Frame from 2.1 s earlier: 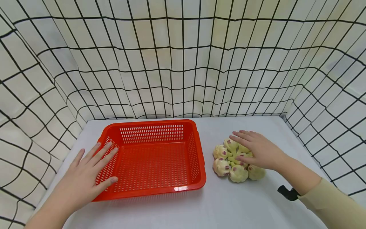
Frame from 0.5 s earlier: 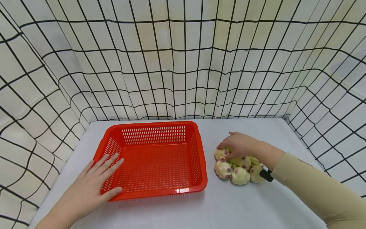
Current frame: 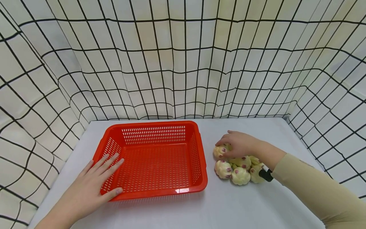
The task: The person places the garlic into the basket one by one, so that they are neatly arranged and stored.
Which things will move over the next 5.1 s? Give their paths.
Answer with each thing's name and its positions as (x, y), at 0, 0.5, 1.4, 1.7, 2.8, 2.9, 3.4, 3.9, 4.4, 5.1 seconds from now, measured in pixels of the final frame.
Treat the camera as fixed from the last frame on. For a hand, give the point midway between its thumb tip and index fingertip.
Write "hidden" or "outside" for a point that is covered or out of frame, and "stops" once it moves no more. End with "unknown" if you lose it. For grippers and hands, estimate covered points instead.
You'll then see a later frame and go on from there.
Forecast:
garlic bulb: (220, 152) (223, 146) (212, 135) (201, 132) (180, 148) (181, 150) (180, 154) (181, 156) (182, 155) (182, 150)
right hand: (211, 152) (212, 146) (201, 137) (189, 135) (172, 152) (172, 154) (173, 157) (173, 156) (177, 151) (174, 143)

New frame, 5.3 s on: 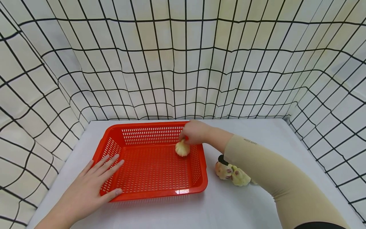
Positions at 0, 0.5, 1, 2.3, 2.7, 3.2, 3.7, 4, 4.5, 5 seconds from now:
garlic bulb: (233, 149) (233, 149) (233, 149) (233, 149) (233, 149) (233, 148) (229, 148) (226, 147) (224, 147) (221, 145)
right hand: (176, 141) (176, 139) (175, 139) (213, 142) (224, 143) (226, 145) (220, 145) (217, 145) (214, 145) (210, 143)

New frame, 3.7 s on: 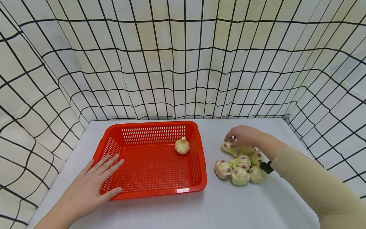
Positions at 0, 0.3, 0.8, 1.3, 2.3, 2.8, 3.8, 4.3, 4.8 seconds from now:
garlic bulb: (229, 147) (226, 147) (223, 146) (220, 144) (222, 147) (222, 147) (223, 148) (223, 147) (223, 138)
right hand: (220, 144) (217, 144) (213, 144) (209, 142) (211, 147) (214, 145) (217, 144) (217, 141) (218, 133)

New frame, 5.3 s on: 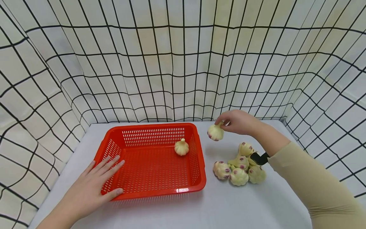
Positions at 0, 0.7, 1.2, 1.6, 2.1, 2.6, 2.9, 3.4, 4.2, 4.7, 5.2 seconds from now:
garlic bulb: (216, 132) (195, 133) (185, 142) (184, 153) (183, 160) stops
right hand: (211, 127) (191, 128) (180, 136) (178, 146) (177, 154) (175, 156) (175, 156) (174, 157) (183, 148) (201, 153) (216, 161)

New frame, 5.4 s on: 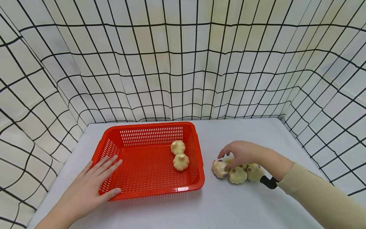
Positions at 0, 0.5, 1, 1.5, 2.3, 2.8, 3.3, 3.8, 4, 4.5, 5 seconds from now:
garlic bulb: (220, 168) (220, 168) (216, 168) (215, 167) (217, 146) (199, 144) (183, 160) (182, 171) (182, 174) (182, 178) (182, 179)
right hand: (214, 164) (212, 167) (206, 170) (204, 169) (207, 149) (190, 148) (174, 162) (174, 176) (175, 178) (174, 181) (175, 177)

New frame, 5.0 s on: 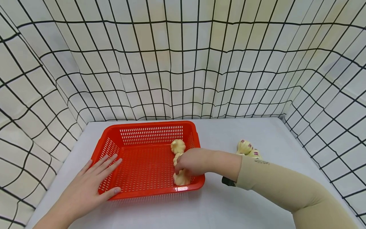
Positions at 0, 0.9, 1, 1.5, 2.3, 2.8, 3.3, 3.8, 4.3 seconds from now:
right hand: (175, 176) (173, 176) (173, 177) (172, 175) (200, 150) (228, 146) (232, 146) (233, 148) (234, 144)

